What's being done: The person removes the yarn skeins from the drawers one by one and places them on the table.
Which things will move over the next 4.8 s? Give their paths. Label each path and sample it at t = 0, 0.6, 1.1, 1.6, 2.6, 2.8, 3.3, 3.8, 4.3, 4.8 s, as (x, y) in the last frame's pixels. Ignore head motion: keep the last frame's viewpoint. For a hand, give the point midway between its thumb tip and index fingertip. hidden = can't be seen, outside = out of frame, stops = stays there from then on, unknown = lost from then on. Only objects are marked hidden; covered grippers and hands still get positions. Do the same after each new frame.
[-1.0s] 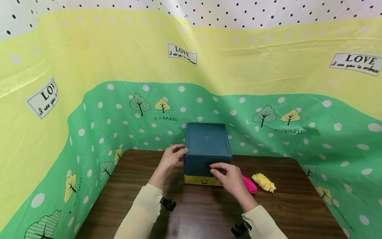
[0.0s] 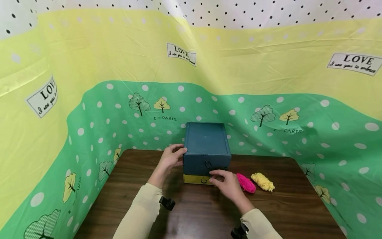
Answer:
middle blue drawer: (206, 171) (206, 171) (206, 173) (206, 177) (207, 184) (207, 185) stops
right hand: (215, 178) (212, 183) (213, 185) (214, 191) (215, 207) (215, 211) (214, 218) (214, 219) (218, 211) (217, 187)

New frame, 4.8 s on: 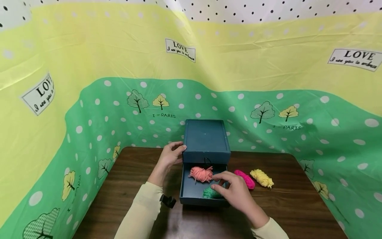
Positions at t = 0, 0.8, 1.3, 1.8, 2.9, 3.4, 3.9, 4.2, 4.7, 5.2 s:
coral yarn skein: (201, 174) (200, 174) (198, 174) (198, 176) (206, 174) (220, 172) (237, 167) (250, 167) (267, 168) (275, 173)
right hand: (217, 184) (209, 177) (209, 178) (210, 179) (220, 177) (236, 174) (253, 171) (266, 170) (282, 172) (292, 176)

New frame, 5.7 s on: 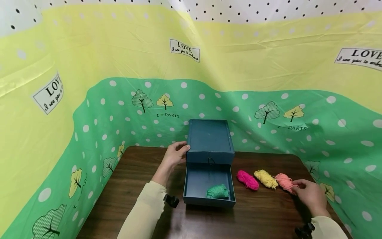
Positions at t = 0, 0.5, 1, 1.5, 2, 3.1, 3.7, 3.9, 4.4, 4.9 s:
right hand: (301, 185) (301, 186) (299, 180) (276, 169) (259, 169) (222, 190) (220, 194) (219, 195) (218, 193) (222, 186)

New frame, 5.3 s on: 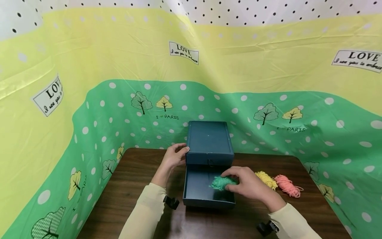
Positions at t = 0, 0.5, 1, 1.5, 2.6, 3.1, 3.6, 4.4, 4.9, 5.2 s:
green yarn skein: (223, 183) (236, 179) (244, 183) (247, 191) (247, 198) (249, 203) stops
right hand: (229, 184) (243, 179) (250, 184) (253, 192) (254, 199) (254, 197) (250, 199) (244, 202) (237, 207) (231, 212)

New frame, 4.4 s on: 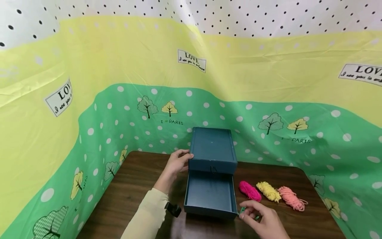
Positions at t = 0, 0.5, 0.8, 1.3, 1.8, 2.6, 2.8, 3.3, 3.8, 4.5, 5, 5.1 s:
middle blue drawer: (210, 195) (210, 195) (210, 195) (210, 195) (210, 195) (210, 195) (210, 194) (210, 193) (210, 190) (212, 187) stops
right hand: (247, 211) (240, 216) (234, 220) (225, 223) (218, 225) (214, 229) (213, 228) (213, 225) (213, 218) (217, 206) (217, 199) (218, 198)

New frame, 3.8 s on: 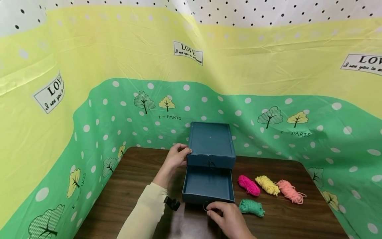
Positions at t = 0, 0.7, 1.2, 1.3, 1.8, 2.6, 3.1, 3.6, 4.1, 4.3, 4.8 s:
middle blue drawer: (208, 186) (211, 182) (211, 180) (211, 180) (210, 176) (209, 173) stops
right hand: (212, 213) (216, 201) (216, 195) (216, 194) (216, 189) (215, 183) (216, 180) (216, 182) (219, 183) (219, 185) (214, 187)

